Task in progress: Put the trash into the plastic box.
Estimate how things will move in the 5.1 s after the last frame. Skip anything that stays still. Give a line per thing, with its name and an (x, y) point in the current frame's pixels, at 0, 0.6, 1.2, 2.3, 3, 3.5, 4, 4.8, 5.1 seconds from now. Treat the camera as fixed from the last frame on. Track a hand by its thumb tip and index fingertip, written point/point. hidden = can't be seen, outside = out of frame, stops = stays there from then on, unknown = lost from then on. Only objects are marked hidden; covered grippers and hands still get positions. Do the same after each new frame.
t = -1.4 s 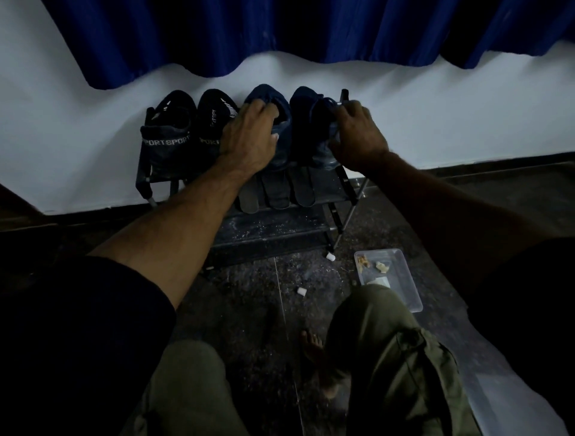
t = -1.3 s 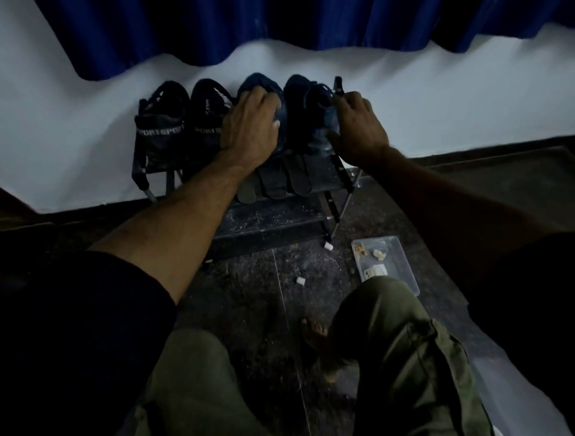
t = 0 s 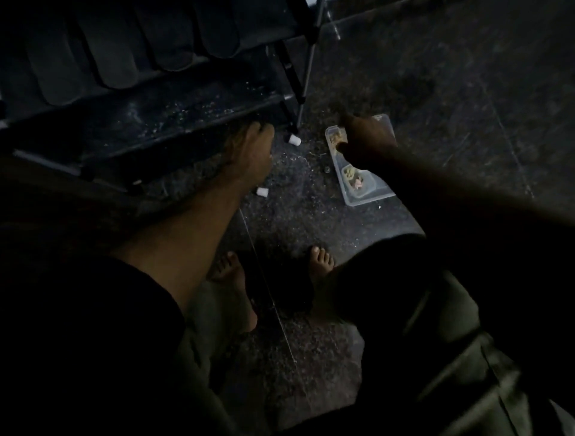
small white plastic cap: (262, 192) hidden hidden (263, 156) (266, 160) (298, 156) (323, 139) (366, 155) hidden
small white plastic cap: (295, 140) (295, 140) (295, 140) (291, 141) (292, 152) (295, 153) (292, 153) (288, 154) (294, 164)
left hand: (267, 155)/(266, 137) (270, 182)/(274, 166) (274, 189)/(271, 180) (267, 162)/(264, 155) (269, 165)/(266, 159) (303, 158)/(298, 155) (324, 148)/(320, 137) (287, 169)/(296, 153) (296, 162)/(298, 156)
right hand: (344, 140)/(345, 121) (328, 169)/(325, 162) (317, 171)/(319, 165) (296, 138)/(292, 132) (303, 144)/(300, 143) (376, 167)/(374, 163) (325, 136)/(327, 139) (329, 247)/(330, 244) (341, 221)/(344, 214)

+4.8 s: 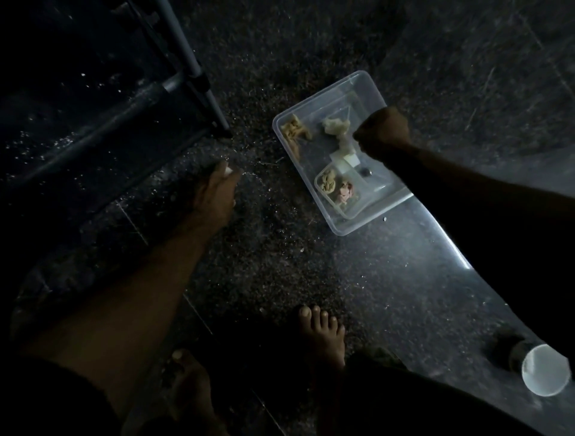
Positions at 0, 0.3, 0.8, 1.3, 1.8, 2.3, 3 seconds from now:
small white plastic cap: (346, 142) hidden hidden hidden (362, 153) stops
small white plastic cap: (227, 171) (241, 184) (297, 122) (367, 127) (373, 138) stops
left hand: (229, 200)/(236, 170) (239, 186)/(240, 174) (298, 135)/(302, 91) (312, 193)/(301, 185) (320, 206)/(313, 200) (328, 212)/(325, 207) (313, 202)/(306, 202)
right hand: (324, 297)/(325, 288) (333, 262)/(336, 248) (300, 127)/(303, 131) (369, 129)/(380, 120) (413, 148)/(410, 137) (420, 141)/(411, 133) (420, 142)/(415, 133)

